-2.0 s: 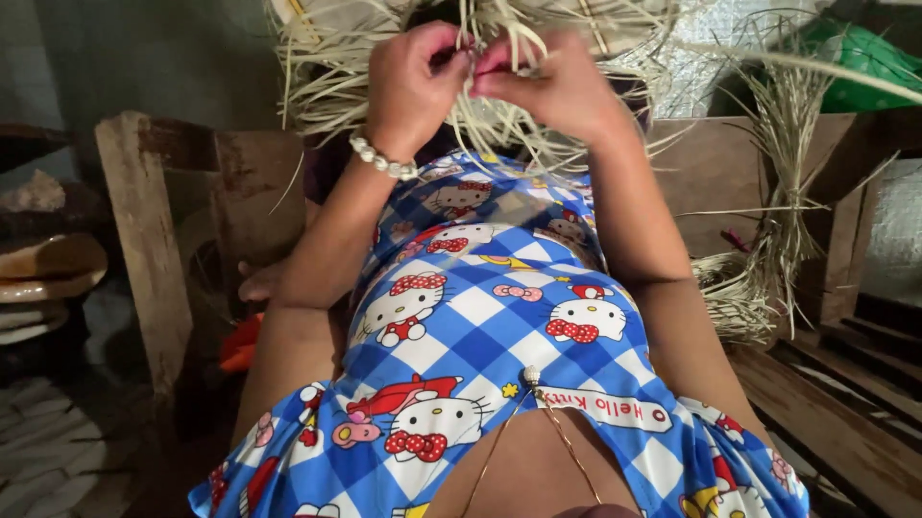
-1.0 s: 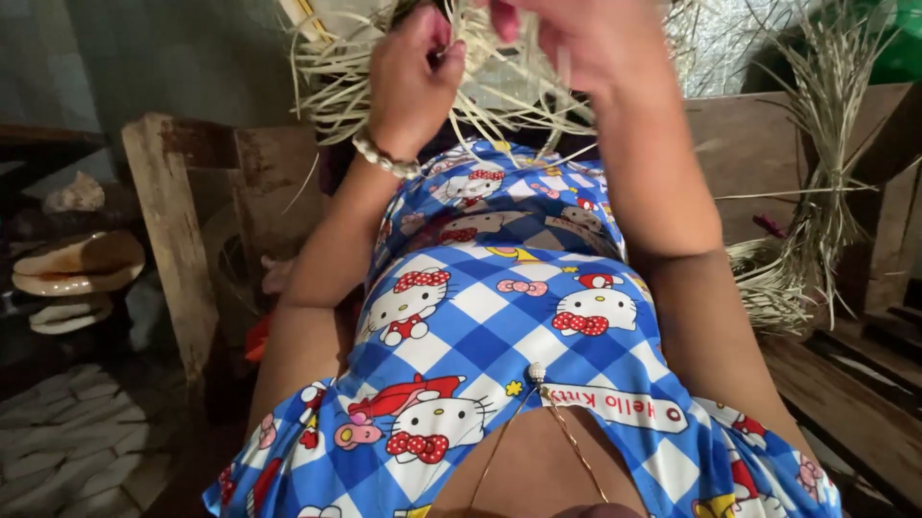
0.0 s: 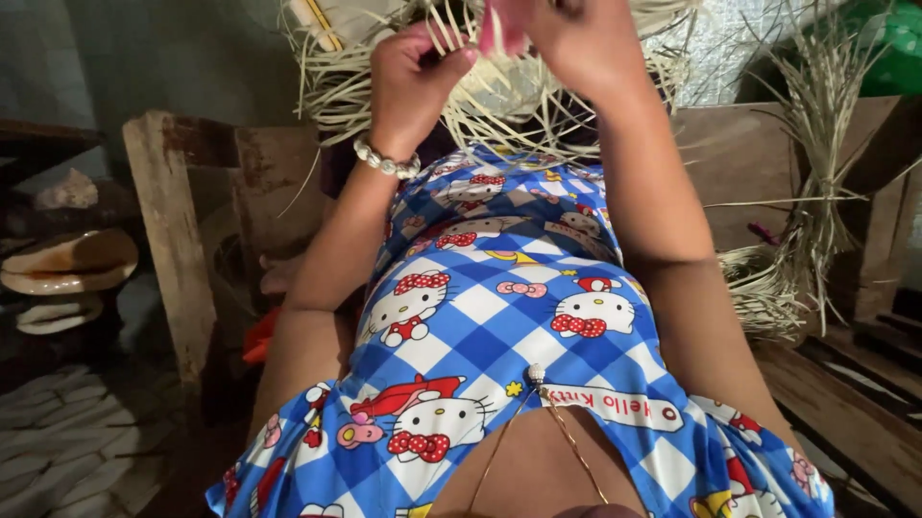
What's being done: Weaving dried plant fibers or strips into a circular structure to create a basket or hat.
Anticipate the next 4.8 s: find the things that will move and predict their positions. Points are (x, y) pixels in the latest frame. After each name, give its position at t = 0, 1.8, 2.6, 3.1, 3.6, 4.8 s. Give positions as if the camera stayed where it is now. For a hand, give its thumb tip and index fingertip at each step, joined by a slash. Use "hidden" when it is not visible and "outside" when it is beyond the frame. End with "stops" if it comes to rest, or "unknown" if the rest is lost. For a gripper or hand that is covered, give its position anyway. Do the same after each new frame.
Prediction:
partly woven straw piece with loose strands: (475, 60) (478, 49) (482, 50) (476, 52) (489, 59) (488, 46)
left hand: (475, 50)/(474, 51) (460, 26)/(458, 14) (471, 38)/(453, 50) (473, 46)/(472, 39) (480, 28)/(453, 68) (476, 47)/(473, 28)
right hand: outside/(504, 40) (483, 30)/(485, 14) unknown

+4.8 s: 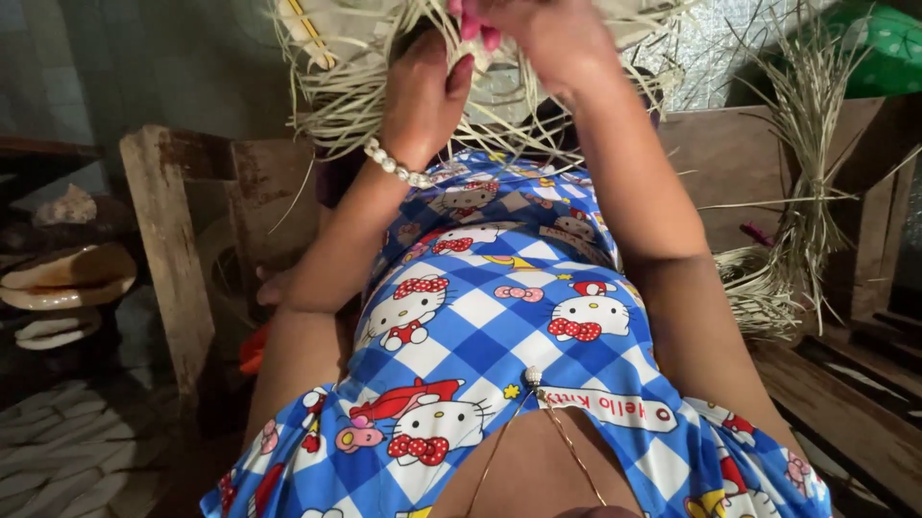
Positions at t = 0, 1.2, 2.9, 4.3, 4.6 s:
partly woven straw piece with loose strands: (475, 58) (481, 62) (483, 45) (467, 38) (467, 38)
left hand: (464, 58)/(461, 41) (472, 51)/(478, 50) (466, 22)/(455, 63) unknown
right hand: outside/(461, 16) (465, 7)/(470, 29) (574, 66)/(721, 41) (507, 96)/(520, 108) (518, 136)/(525, 84)

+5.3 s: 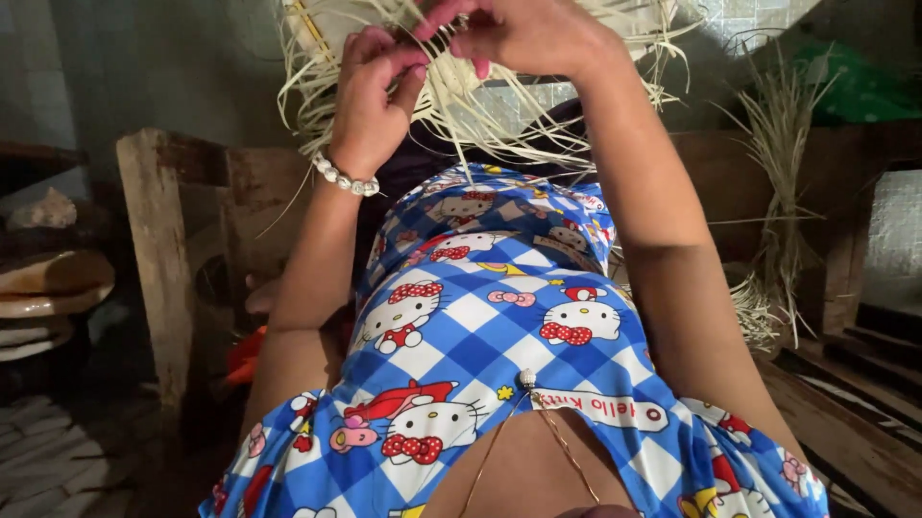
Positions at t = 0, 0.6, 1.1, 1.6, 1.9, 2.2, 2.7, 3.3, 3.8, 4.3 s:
partly woven straw piece with loose strands: (449, 69) (446, 66) (454, 69) (462, 70) (460, 72) (460, 74) (446, 74) (422, 70) (433, 63) (427, 62)
left hand: (422, 69)/(425, 62) (346, 103)/(350, 100) (450, 67)/(429, 57) (452, 62)/(440, 70) (456, 68)/(447, 63) (448, 54)/(438, 53) (429, 17)/(392, 23) (429, 161)/(419, 158) (435, 54)/(433, 35) (405, 38)/(405, 45)
right hand: (453, 49)/(420, 39) (460, 38)/(446, 44) (462, 36)/(469, 42) (445, 17)/(464, 35) (450, 25)/(477, 47) (442, 35)/(450, 37) (443, 52)/(443, 49) (443, 46)/(433, 37) (436, 60)/(442, 49) (434, 57)/(432, 60)

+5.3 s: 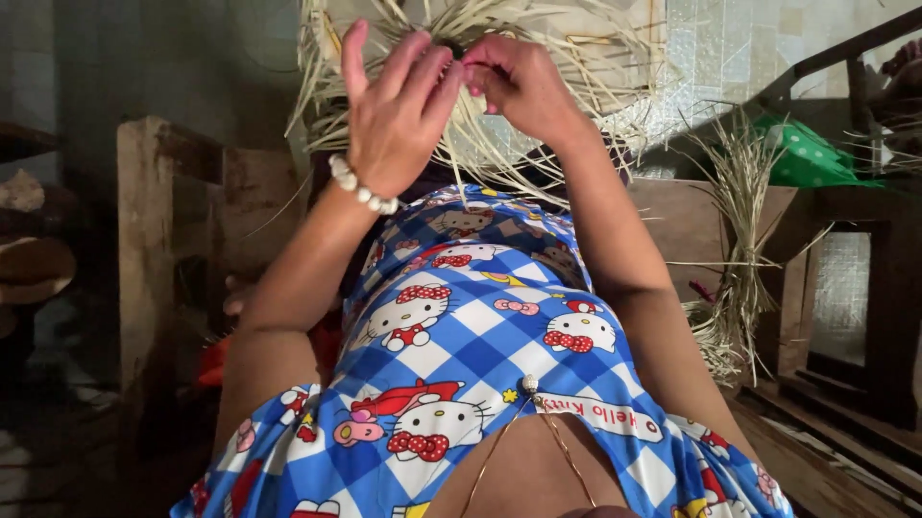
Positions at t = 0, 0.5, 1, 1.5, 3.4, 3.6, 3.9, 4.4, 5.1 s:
partly woven straw piece with loose strands: (461, 86) (465, 94) (459, 96) (457, 96) (471, 95) (482, 94) (477, 85) stops
left hand: (458, 64)/(458, 63) (401, 14)/outside (469, 118)/(437, 112) (448, 92)/(435, 106) (458, 110)/(450, 112) (460, 105)/(458, 108) (456, 91)/(459, 97) (443, 86)/(450, 86) (438, 88)/(446, 95)
right hand: (467, 70)/(466, 79) (478, 69)/(479, 74) (455, 84)/(450, 85) (466, 84)/(459, 84) unknown

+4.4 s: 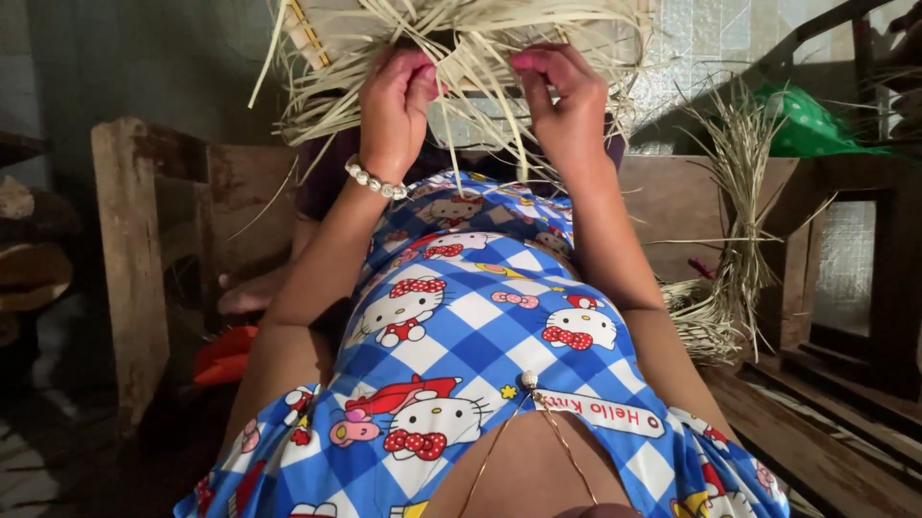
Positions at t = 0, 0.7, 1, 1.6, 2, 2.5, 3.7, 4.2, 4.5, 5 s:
partly woven straw piece with loose strands: (461, 63) (456, 65) (447, 67) (456, 77) (462, 81) (462, 83) (458, 90) (453, 93) (453, 89) (477, 37)
left hand: (425, 67)/(432, 67) (420, 70)/(428, 77) (417, 67)/(419, 76) (435, 79)/(436, 83) (441, 82)/(439, 85) (438, 84)/(439, 88) (446, 103)/(446, 101) (436, 105)/(438, 102) (426, 98)/(428, 101) (449, 34)/(446, 26)
right hand: (528, 69)/(510, 63) (479, 41)/(479, 41) (473, 49)/(469, 48) (468, 86)/(497, 107) (502, 135)/(512, 79) (476, 87)/(470, 106) (503, 63)/(470, 67) (473, 65)/(465, 62) (501, 109)/(493, 75) (513, 76)/(538, 32)

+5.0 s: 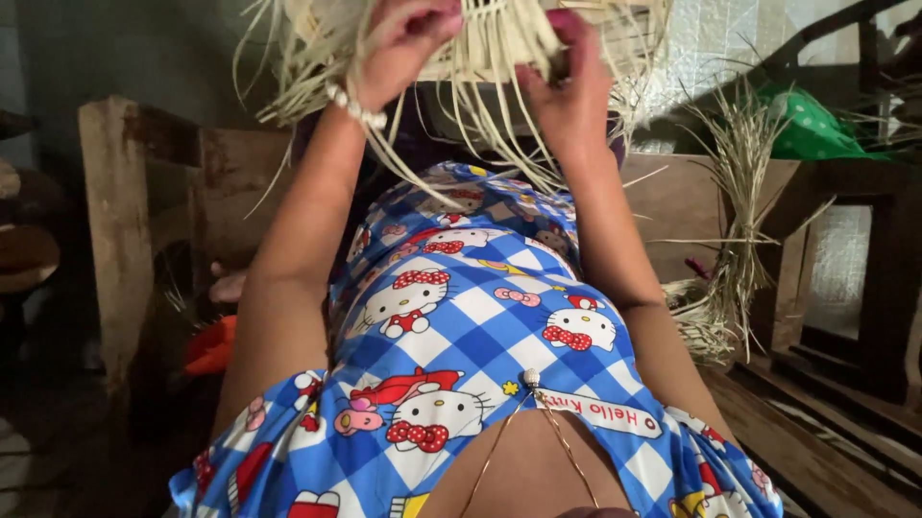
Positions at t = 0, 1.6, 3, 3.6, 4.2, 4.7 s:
partly woven straw piece with loose strands: (487, 29) (540, 45) (540, 49) (554, 42) (550, 39) (538, 38)
left hand: (458, 24)/(455, 15) (527, 55)/(497, 61) (522, 62)/(524, 68) (526, 64)/(527, 63) (530, 71)/(535, 66) (530, 64)/(542, 55)
right hand: (522, 70)/(550, 26) (558, 61)/(559, 17) (560, 69)/(549, 62) unknown

